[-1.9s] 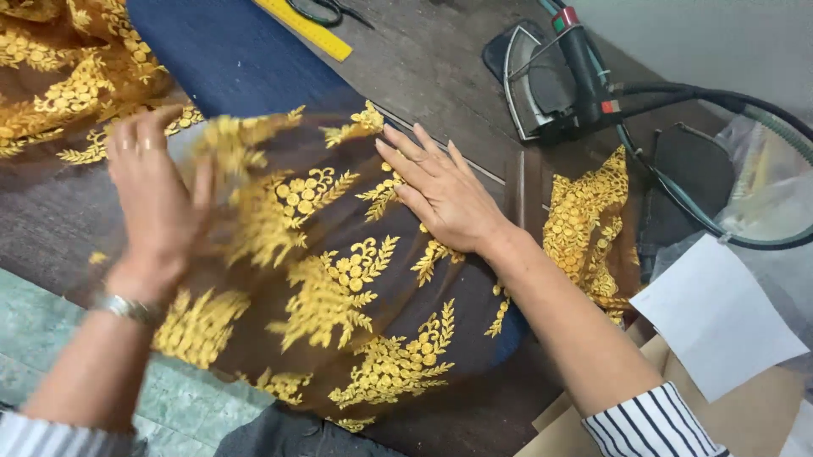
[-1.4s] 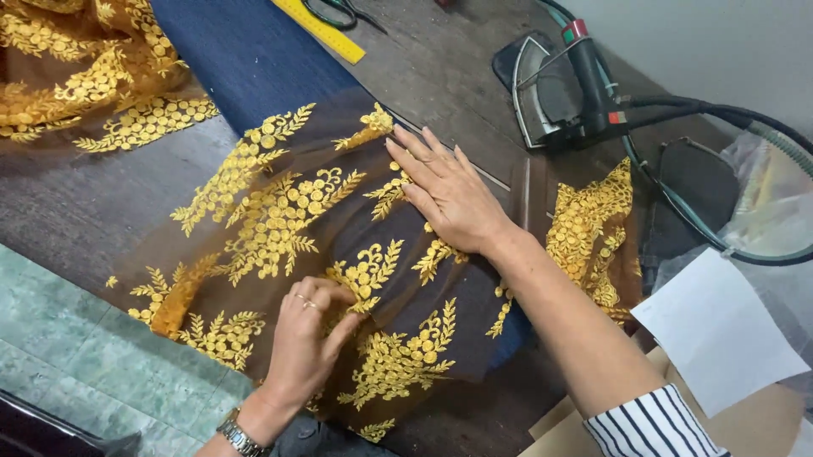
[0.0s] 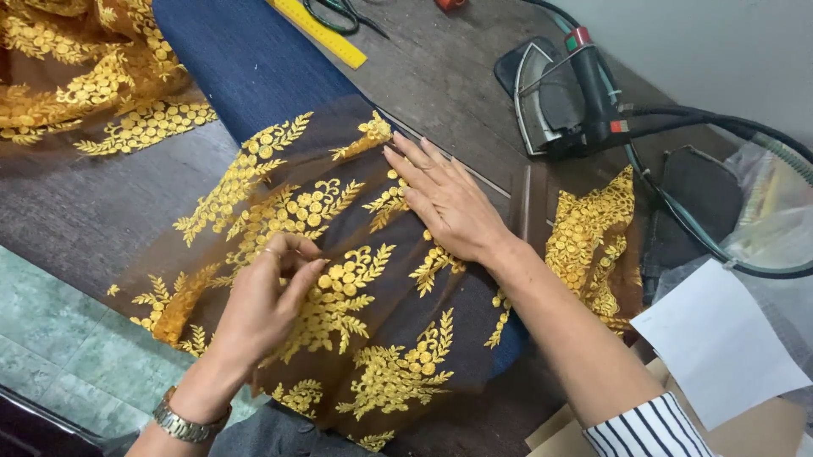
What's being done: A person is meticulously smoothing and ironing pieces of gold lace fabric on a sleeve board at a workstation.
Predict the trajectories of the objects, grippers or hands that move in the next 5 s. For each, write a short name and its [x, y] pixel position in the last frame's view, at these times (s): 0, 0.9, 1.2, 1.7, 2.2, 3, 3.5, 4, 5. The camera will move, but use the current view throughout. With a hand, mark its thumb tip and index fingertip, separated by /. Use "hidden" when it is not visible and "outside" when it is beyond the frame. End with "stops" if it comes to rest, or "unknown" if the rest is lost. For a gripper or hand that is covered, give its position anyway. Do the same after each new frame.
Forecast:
left hand: [319, 266]/[315, 255] [349, 304]/[338, 283] [318, 272]/[310, 280] [347, 246]/[339, 235] [350, 252]/[356, 252] [305, 248]/[299, 242] [313, 270]/[309, 261] [390, 328]/[370, 314] [354, 305]/[354, 303]

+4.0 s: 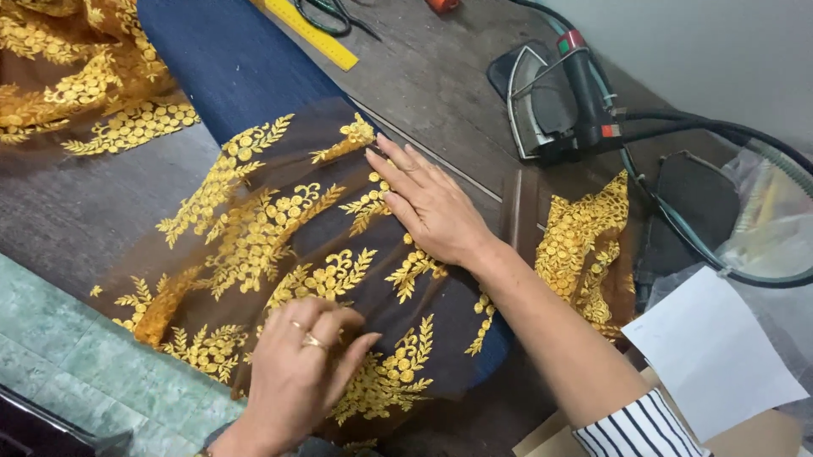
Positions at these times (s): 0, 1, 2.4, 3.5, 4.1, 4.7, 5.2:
left hand: [376, 336]/[356, 321] [342, 312]/[341, 310] [312, 263]/[317, 245] [309, 243]/[289, 236] [350, 300]/[343, 302] [384, 347]/[371, 345] [382, 340]/[370, 332]

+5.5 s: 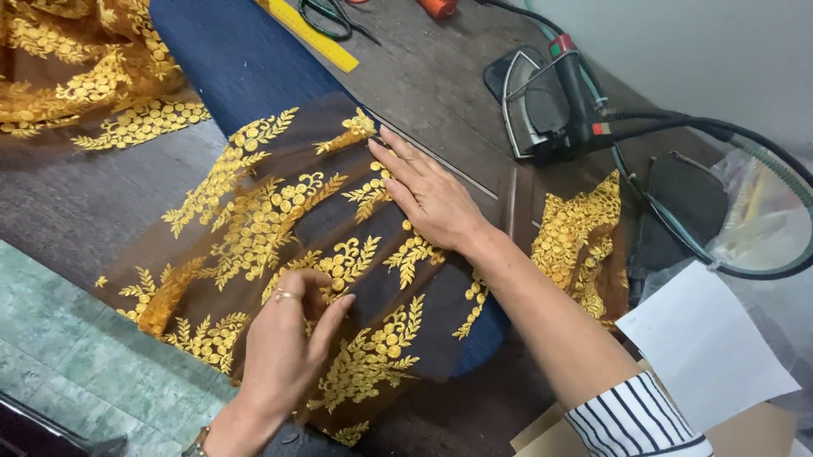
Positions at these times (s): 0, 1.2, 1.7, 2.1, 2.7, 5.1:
gold embroidered sheer lace garment piece: [318, 261] [318, 259] [312, 259] [313, 262] [307, 267] [291, 252]
left hand: [354, 305]/[334, 292] [387, 323]/[376, 314] [379, 306]/[365, 291] [380, 310]/[391, 252] [302, 229]/[309, 191] [240, 275]/[269, 272]
right hand: [388, 181]/[371, 142] [384, 180]/[366, 140] [382, 182]/[364, 142] [388, 173]/[370, 135] [352, 211]/[339, 157] [363, 212]/[356, 165]

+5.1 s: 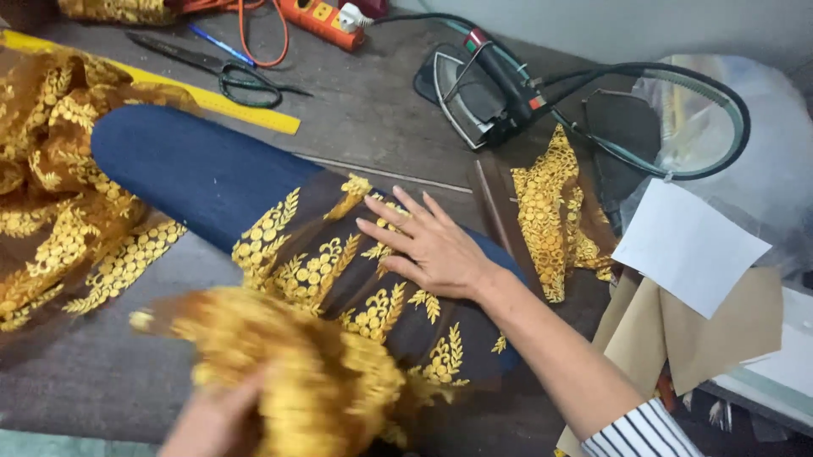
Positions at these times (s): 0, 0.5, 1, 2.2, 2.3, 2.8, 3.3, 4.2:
gold embroidered sheer lace garment piece: [337, 324] [367, 296] [362, 297] [357, 293] stops
left hand: [306, 364]/[322, 348] [271, 205]/[263, 196] [290, 226]/[271, 226] [326, 329]/[328, 327] [314, 323]/[318, 328] [438, 353]/[420, 353] [422, 347]/[420, 342] [428, 340]/[433, 322]
right hand: [382, 263]/[358, 225] [494, 211]/[481, 186] [406, 269]/[394, 224] [388, 250]/[370, 209] [387, 250]/[370, 208] [411, 225]/[390, 189] [425, 222]/[411, 191] [387, 245]/[362, 208]

